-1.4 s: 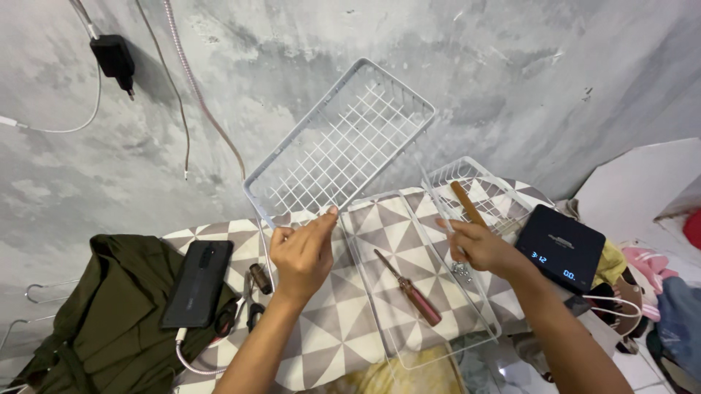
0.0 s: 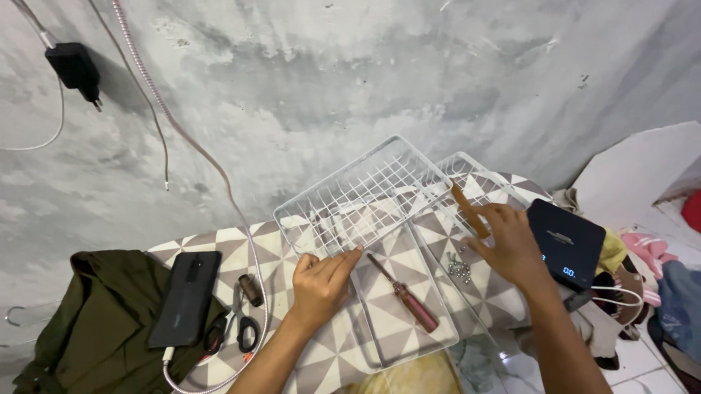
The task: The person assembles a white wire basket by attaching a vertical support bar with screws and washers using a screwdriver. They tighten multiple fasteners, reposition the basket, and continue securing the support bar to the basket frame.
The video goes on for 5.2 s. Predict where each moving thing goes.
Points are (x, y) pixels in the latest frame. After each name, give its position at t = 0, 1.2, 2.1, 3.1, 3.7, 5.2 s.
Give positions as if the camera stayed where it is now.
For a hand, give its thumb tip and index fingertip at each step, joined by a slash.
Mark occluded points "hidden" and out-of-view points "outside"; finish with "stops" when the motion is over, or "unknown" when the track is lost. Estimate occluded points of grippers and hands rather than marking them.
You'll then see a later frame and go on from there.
large white wire basket: (364, 199) (371, 224) (359, 222) (382, 221) (472, 185) (478, 188)
small white wire basket: (480, 197) (485, 169) (358, 211) (384, 213) (477, 179) (488, 178)
wooden handle rod: (469, 210) (492, 172) (359, 243) (384, 221) (473, 206) (492, 201)
left hand: (341, 265)/(358, 247) (334, 287)/(352, 269) (302, 246)/(279, 229) (309, 242)/(306, 217) (409, 196)/(403, 180) (462, 331)/(455, 323)
right hand: (465, 239)/(474, 210) (495, 216)/(495, 201) (409, 248)/(405, 244) (453, 209)/(453, 193) (542, 168)/(536, 152) (544, 282)/(547, 268)

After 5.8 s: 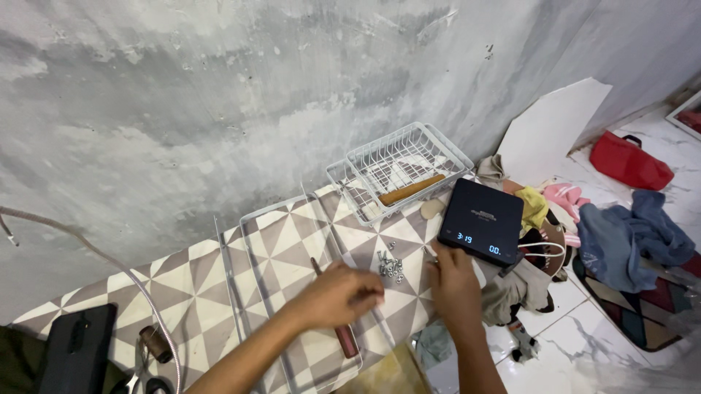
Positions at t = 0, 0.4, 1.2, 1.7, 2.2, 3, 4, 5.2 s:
bunch of silver bolts: (389, 266) (389, 266) (389, 266) (381, 266) (380, 260) (380, 260) (375, 262) (416, 269)
left hand: (379, 304)/(374, 303) (367, 279)/(369, 272) (360, 285)/(360, 276) stops
right hand: (430, 265)/(434, 244) (422, 266)/(422, 261) (402, 265)/(405, 258) (392, 272)/(385, 265) (424, 260)/(426, 256) (413, 277)/(412, 264) (382, 254)/(375, 247) (415, 258)/(416, 249)

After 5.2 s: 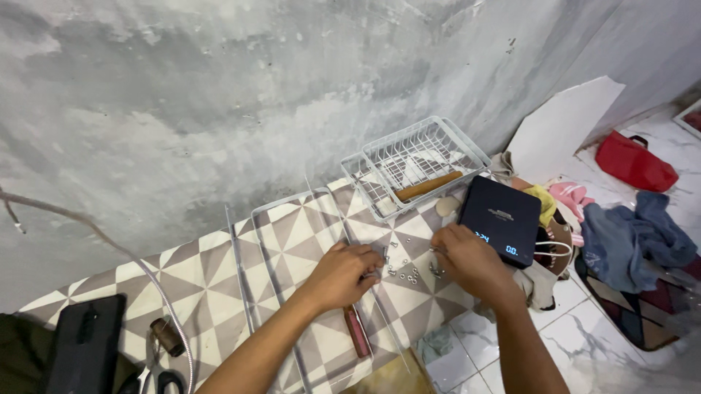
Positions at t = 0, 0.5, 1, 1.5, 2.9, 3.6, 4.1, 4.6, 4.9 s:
right hand: (434, 257)/(436, 247) (441, 262)/(441, 256) (399, 250)/(401, 246) (393, 254)/(380, 245) (397, 246)/(398, 243) (431, 274)/(428, 262) (420, 266)/(423, 258) (435, 266)/(434, 250) (434, 278)/(434, 265)

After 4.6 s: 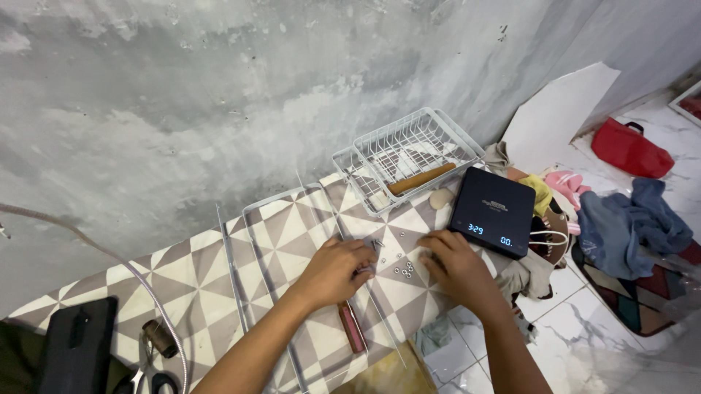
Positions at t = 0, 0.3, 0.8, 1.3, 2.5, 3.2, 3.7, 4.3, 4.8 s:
left hand: (370, 277)/(373, 264) (371, 277)/(373, 265) (369, 277)/(372, 265) (368, 278)/(370, 266) (367, 279)/(368, 267) (366, 278)/(366, 268) (368, 278)/(371, 261) (307, 228)/(312, 206) (263, 225)/(257, 205)
right hand: (424, 262)/(422, 245) (424, 274)/(423, 260) (413, 293)/(411, 283) (404, 251)/(395, 239) (413, 282)/(406, 273) (424, 280)/(419, 270) (405, 288)/(404, 280) (387, 295)/(390, 291) (382, 252)/(375, 235)

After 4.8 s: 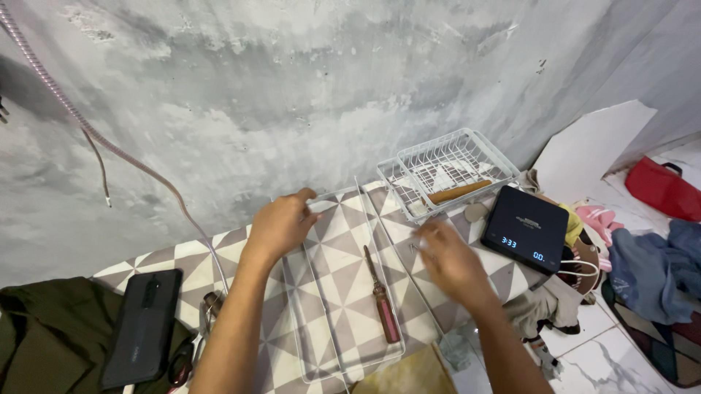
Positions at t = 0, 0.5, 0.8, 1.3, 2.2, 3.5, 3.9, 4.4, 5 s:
small white wire basket: (452, 169) (451, 166) (451, 167) (455, 166) (453, 167) (474, 157) (480, 161) (496, 161) (534, 166)
wooden handle rod: (460, 192) (464, 187) (466, 186) (461, 181) (432, 154) (482, 171) (508, 182) (523, 182) (561, 192)
white U-shaped support bar: (335, 282) (333, 281) (332, 282) (336, 271) (343, 268) (347, 278) stops
left hand: (315, 216)/(311, 198) (276, 232)/(276, 232) (276, 233)/(274, 230) (287, 214)/(269, 196) (294, 219)/(284, 208) (384, 225)/(384, 199) (426, 189)/(422, 192) (422, 222)/(417, 199) (423, 215)/(425, 210)
right hand: (420, 250)/(415, 234) (424, 201)/(429, 198) (424, 197)/(429, 192) (423, 196)/(427, 188) (422, 194)/(427, 190) (451, 197)/(455, 190) (458, 208)/(462, 203) (471, 208)/(475, 203) (505, 213)/(513, 210)

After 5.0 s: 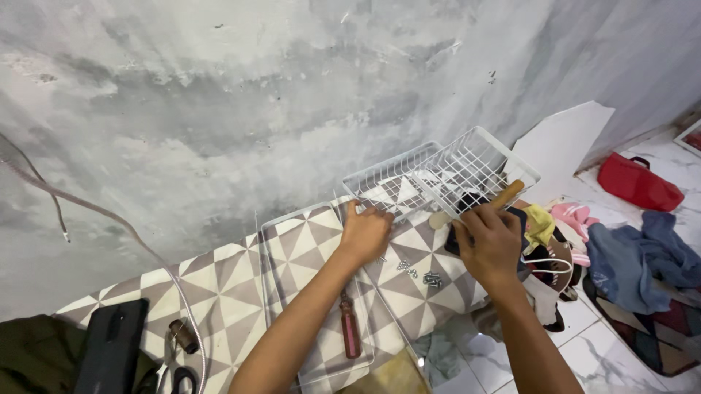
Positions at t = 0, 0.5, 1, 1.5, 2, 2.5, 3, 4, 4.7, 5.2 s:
large white wire basket: (401, 184) (394, 169) (345, 158) (304, 164) (309, 165) (361, 199) (312, 188) (252, 189) (281, 215) (309, 245)
small white wire basket: (476, 175) (488, 180) (473, 190) (407, 193) (406, 199) (394, 213) stops
wooden handle rod: (503, 198) (515, 204) (504, 211) (423, 202) (384, 187) (379, 195) stops
white U-shaped support bar: (312, 295) (312, 295) (312, 295) (312, 295) (312, 295) (312, 295) (314, 305) (380, 249) (362, 212) (301, 217)
left hand: (385, 229)/(388, 224) (379, 206)/(378, 208) (329, 211)/(328, 206) (293, 225)/(291, 221) (296, 226)/(295, 223) (327, 255)/(327, 250) (290, 252)/(288, 247) (200, 256)/(213, 258) (225, 291)/(233, 299) (289, 300)/(287, 301)
right hand: (456, 222)/(462, 219) (466, 227)/(473, 224) (453, 234)/(460, 228) (389, 230)/(391, 225) (384, 234)/(391, 222) (382, 233)/(386, 219) (364, 308)/(371, 294) (420, 298)/(430, 287) (384, 284)/(399, 272) (325, 301)/(341, 292)

